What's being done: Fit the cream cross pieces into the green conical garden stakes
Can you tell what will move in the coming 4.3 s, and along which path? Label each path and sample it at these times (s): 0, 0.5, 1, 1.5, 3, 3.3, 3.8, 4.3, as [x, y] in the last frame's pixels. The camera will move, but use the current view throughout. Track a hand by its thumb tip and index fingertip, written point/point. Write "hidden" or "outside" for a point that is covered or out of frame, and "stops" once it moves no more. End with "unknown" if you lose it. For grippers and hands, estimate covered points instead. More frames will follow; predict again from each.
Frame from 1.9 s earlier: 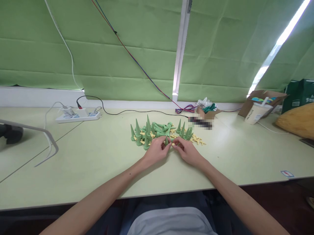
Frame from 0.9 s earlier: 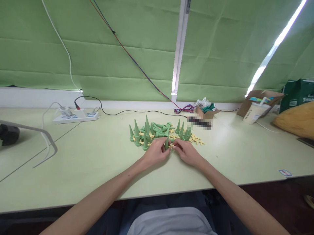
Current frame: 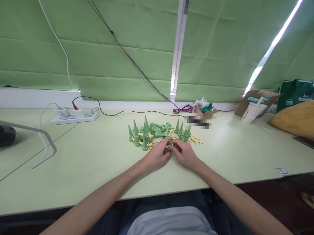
green conical garden stake: [169, 144] [167, 141] [168, 130] [162, 118] stops
left hand: [170, 151]/[175, 142] [171, 147]/[172, 139] [169, 146]/[170, 144] [172, 153]/[175, 155] [174, 154]/[175, 158] [174, 155]/[174, 160] stops
right hand: [171, 146]/[171, 148] [174, 145]/[172, 144] [173, 124]/[173, 125] [163, 113]/[163, 114] [168, 123]/[165, 118] [168, 127]/[166, 121] [169, 129]/[169, 127] [172, 129]/[171, 129]

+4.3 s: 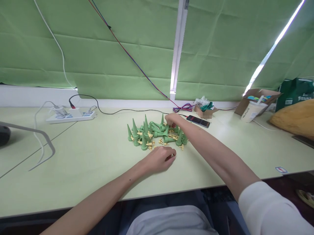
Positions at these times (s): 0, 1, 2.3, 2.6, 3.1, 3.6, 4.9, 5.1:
green conical garden stake: hidden [167, 129] [162, 120] [166, 123] [164, 129] [160, 134] [167, 144] [168, 144]
left hand: [174, 156]/[174, 162] [173, 156]/[173, 162] [171, 140]/[172, 139] [168, 136]/[168, 131] [166, 135]/[166, 132] [161, 133]/[155, 139] [171, 148]/[164, 151] [171, 149]/[166, 153]
right hand: [172, 129]/[171, 128] [171, 127]/[172, 127] [169, 115]/[168, 115] [173, 120]/[173, 129] [170, 124]/[173, 134] [167, 144]/[166, 148] [184, 148]/[184, 150] [184, 149]/[185, 149]

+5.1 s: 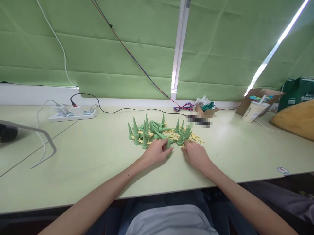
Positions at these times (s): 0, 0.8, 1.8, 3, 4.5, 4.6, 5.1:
cream cross piece: [183, 149] [180, 151] [170, 149] [172, 140] [175, 136] stops
left hand: [172, 148]/[166, 152] [173, 145]/[165, 150] [168, 136]/[161, 143] [169, 136]/[163, 144] [174, 143]/[174, 140] [174, 144]/[175, 140] [173, 144]/[176, 138]
right hand: [185, 148]/[186, 148] [183, 151]/[183, 152] [171, 150]/[174, 155] [173, 140]/[171, 142] [175, 138]/[179, 144] [176, 137]/[179, 144] [178, 135]/[180, 141]

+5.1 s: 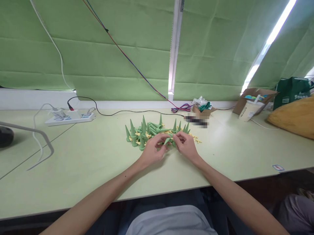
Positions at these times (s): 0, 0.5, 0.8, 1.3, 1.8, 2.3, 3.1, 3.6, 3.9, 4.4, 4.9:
left hand: [169, 144]/[172, 138] [169, 138]/[169, 147] [171, 141]/[168, 147] [171, 144]/[164, 147] [171, 143]/[167, 141] [165, 134]/[169, 152] [170, 143]/[167, 147] [169, 144]/[167, 146] [168, 145]/[170, 144] [167, 139]/[166, 146] [169, 139]/[169, 147]

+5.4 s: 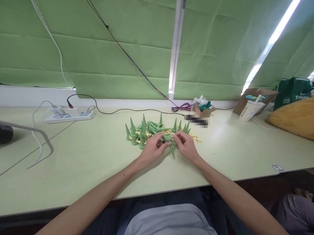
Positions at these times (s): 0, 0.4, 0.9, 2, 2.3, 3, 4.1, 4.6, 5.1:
left hand: [171, 142]/[168, 138] [170, 143]/[169, 137] [165, 132]/[168, 147] [170, 143]/[168, 143] [168, 142]/[170, 142] [169, 136]/[169, 149] [169, 144]/[170, 141] [169, 140]/[166, 144] [168, 135]/[170, 146]

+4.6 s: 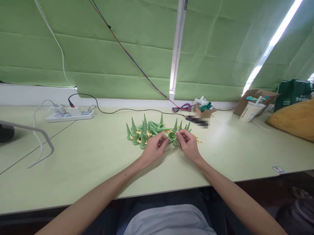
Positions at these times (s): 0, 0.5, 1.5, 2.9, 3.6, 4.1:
green conical garden stake: [172, 136] [170, 140] [169, 138] [171, 136] [171, 144] [170, 140]

